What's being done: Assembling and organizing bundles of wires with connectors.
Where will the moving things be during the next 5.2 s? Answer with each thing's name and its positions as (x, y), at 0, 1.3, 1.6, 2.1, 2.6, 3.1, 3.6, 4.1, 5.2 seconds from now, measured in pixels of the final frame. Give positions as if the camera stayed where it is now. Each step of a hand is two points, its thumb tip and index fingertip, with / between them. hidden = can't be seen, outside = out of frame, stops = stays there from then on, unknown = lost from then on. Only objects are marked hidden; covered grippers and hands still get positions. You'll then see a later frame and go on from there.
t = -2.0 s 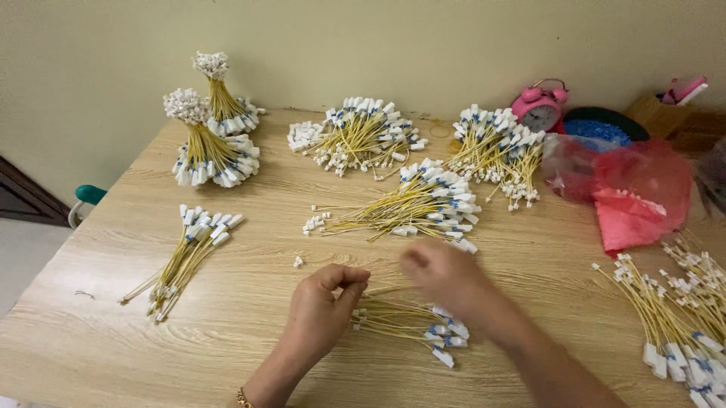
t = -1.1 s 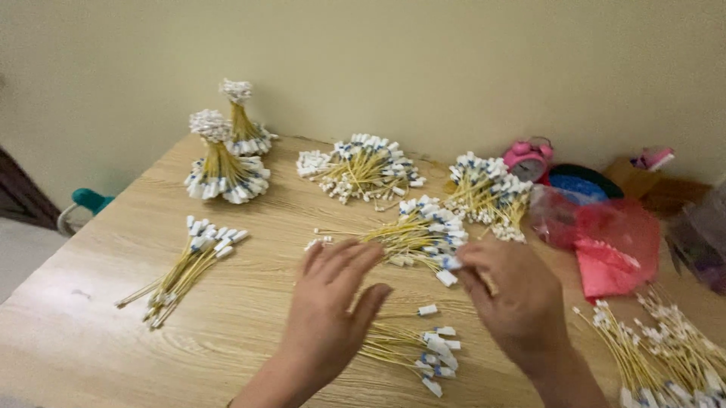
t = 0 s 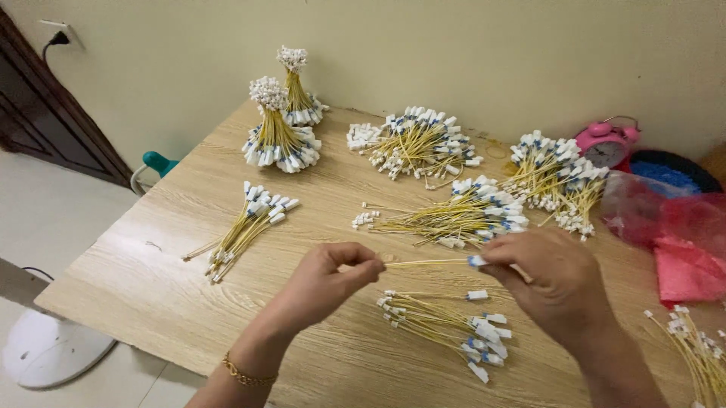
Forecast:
yellow wire with white and blue connector: (431, 262) (400, 264) (399, 261) (396, 265) (388, 262) (410, 262) (409, 268) (399, 270) (413, 272)
small white plastic connector: hidden hidden hidden hidden hidden (344, 252) (360, 258) (378, 266) (390, 269)
left hand: (381, 268)/(383, 271) (378, 267)/(384, 265) (377, 263)/(383, 263) (378, 266)/(381, 262) (364, 260)/(365, 265) (345, 260)/(339, 250) (353, 257)/(344, 259) (369, 263)/(377, 260) (379, 268)/(386, 266)
right hand: (483, 267)/(491, 256) (402, 268)/(401, 275) (401, 267)/(401, 270) (400, 271)/(401, 276) (386, 265)/(388, 271) (403, 262)/(406, 272) (401, 268)/(404, 276) stops

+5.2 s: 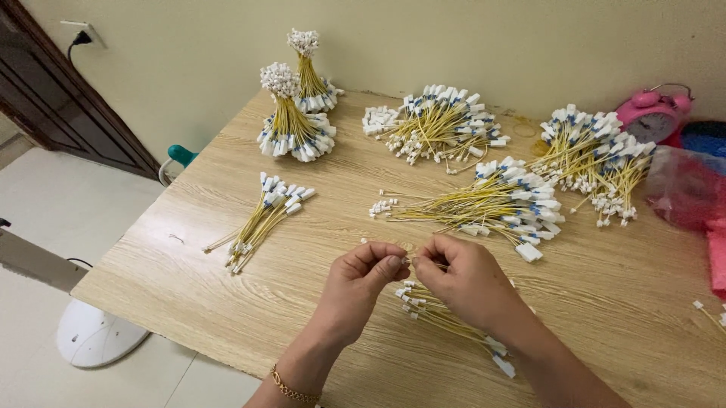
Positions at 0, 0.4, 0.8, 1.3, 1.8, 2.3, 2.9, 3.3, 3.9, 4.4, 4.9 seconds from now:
yellow wire with white and blue connector: hidden hidden hidden (493, 222) (497, 220) (455, 263) (411, 260) stops
left hand: (396, 259)/(403, 257) (397, 260)/(403, 258) (403, 263)/(408, 262) (416, 276)/(415, 271) (426, 265)/(424, 243) (414, 271)/(416, 273) (390, 263)/(392, 266) (386, 253)/(393, 260) (387, 257)/(394, 256) (389, 258)/(395, 253) (386, 256)/(390, 261)
right hand: (418, 264)/(422, 270) (411, 261)/(415, 268) (417, 265)/(420, 271) (542, 233)/(545, 232) (547, 236)/(548, 224) (494, 270)/(484, 253) (406, 263)/(408, 259) (405, 264)/(410, 263) (412, 258)/(412, 262) (413, 259)/(415, 268) (406, 264)/(408, 267)

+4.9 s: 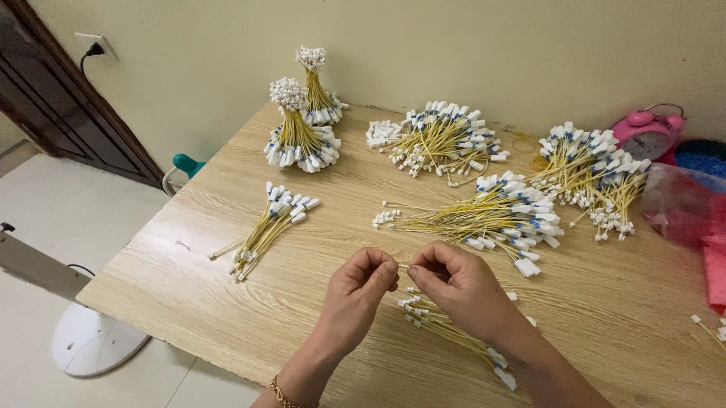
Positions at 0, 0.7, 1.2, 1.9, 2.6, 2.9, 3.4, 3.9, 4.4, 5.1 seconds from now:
yellow wire with white and blue connector: (417, 269) (427, 270) (432, 269) (425, 274) (432, 275) (433, 275) (437, 273) hidden hidden hidden
yellow wire with white and blue connector: hidden hidden hidden hidden hidden hidden hidden (490, 240) (529, 209) (447, 255)
small white plastic connector: hidden (367, 250) (379, 258) (399, 271) (404, 273) (405, 272) hidden hidden hidden hidden
left hand: (392, 265)/(396, 270) (369, 258)/(368, 246) (381, 258)/(378, 255) (390, 272)/(397, 266) (393, 273)/(399, 268) (395, 273)/(402, 267) (403, 276)/(408, 272) (413, 290)/(413, 282) (419, 278)/(416, 257) (422, 269)/(423, 264)
right hand: (412, 273)/(414, 276) (421, 271)/(422, 276) (423, 270)/(426, 279) (421, 275)/(423, 283) (423, 276)/(429, 281) (424, 276)/(428, 281) (418, 272)/(421, 279) (526, 272)/(538, 264) (582, 216)/(587, 211) (495, 248)/(490, 258)

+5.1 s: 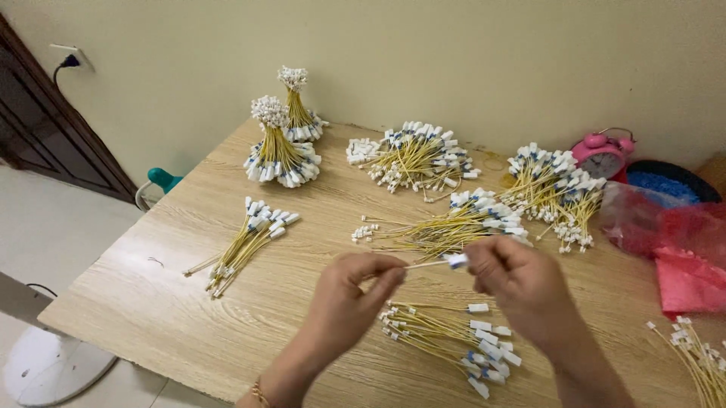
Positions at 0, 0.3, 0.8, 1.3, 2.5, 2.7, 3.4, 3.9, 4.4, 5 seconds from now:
yellow wire with white and blue connector: (427, 264) (417, 265) (393, 273) (390, 275) (396, 274) (396, 274) (396, 279) (405, 278) (397, 284) (395, 287)
left hand: (403, 277)/(404, 273) (373, 275)/(377, 278) (365, 273)/(375, 267) (369, 274)/(377, 275) (374, 275)/(379, 273) (374, 275)/(378, 278) (369, 276)/(378, 284) (356, 271)/(369, 275) (368, 278)/(376, 287) (369, 279)/(375, 286)
right hand: (472, 257)/(467, 266) (464, 242)/(476, 235) (397, 278)/(398, 277) (395, 279)/(392, 281) (397, 276)/(396, 282) (397, 278)/(396, 282) (392, 282)/(395, 289) (394, 280)/(398, 289) (392, 285)/(395, 291) (387, 290)/(386, 293)

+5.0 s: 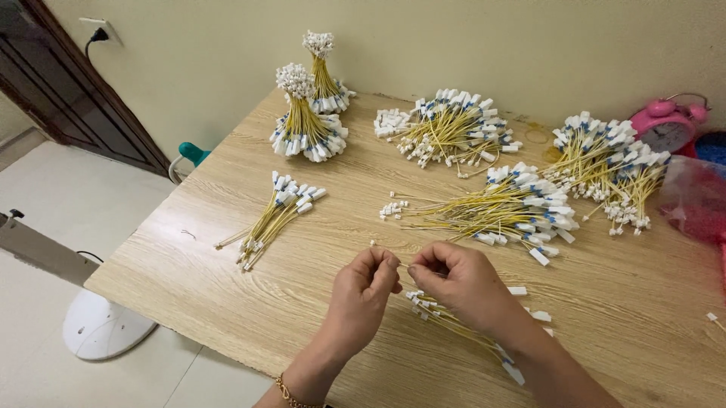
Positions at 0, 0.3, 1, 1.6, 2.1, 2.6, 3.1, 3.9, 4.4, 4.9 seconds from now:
yellow wire with white and blue connector: (422, 269) (429, 272) (444, 265) (439, 266) (439, 267) (441, 268) (442, 265) (449, 268) (460, 278) (470, 288)
small white plastic connector: (372, 243) (372, 243) (377, 243) (406, 259) (410, 261) (413, 262) (415, 261) hidden hidden hidden
left hand: (395, 260)/(402, 267) (391, 258)/(399, 268) (377, 243)/(373, 239) (392, 254)/(403, 250) (398, 256)/(408, 252) (400, 258)/(409, 255) (401, 257)/(410, 255) (413, 260)/(421, 259) (426, 276)/(426, 273) (421, 285)/(420, 274)
right hand: (414, 272)/(412, 274) (413, 272)/(418, 273) (429, 264)/(430, 269) (425, 264)/(426, 269) (424, 267)/(433, 269) (426, 269)/(438, 266) (425, 270)/(434, 271) (433, 269)/(437, 275) (471, 278)/(475, 277) (532, 249)/(546, 242)

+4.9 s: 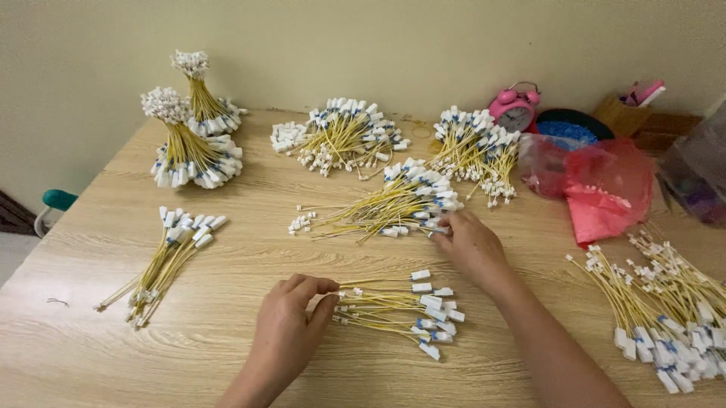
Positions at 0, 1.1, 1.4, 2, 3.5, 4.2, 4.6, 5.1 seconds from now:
yellow wire with white and blue connector: (403, 226) (387, 224) (385, 231) (356, 254) (350, 277) (368, 269) (369, 266) (358, 268)
small white plastic connector: hidden hidden hidden hidden hidden (286, 231) (304, 246) (334, 269)
left hand: (333, 298)/(332, 287) (384, 237)/(370, 204) (345, 249)/(348, 249) (338, 262)/(347, 260) (325, 279)/(328, 285) (292, 237)/(279, 237) (300, 247)/(293, 246) (326, 273)/(331, 264)
right hand: (433, 238)/(444, 228) (417, 226)/(416, 213) (421, 228)/(418, 218) (352, 263)/(356, 258) (346, 279)/(347, 280) (355, 274)/(358, 278) stops

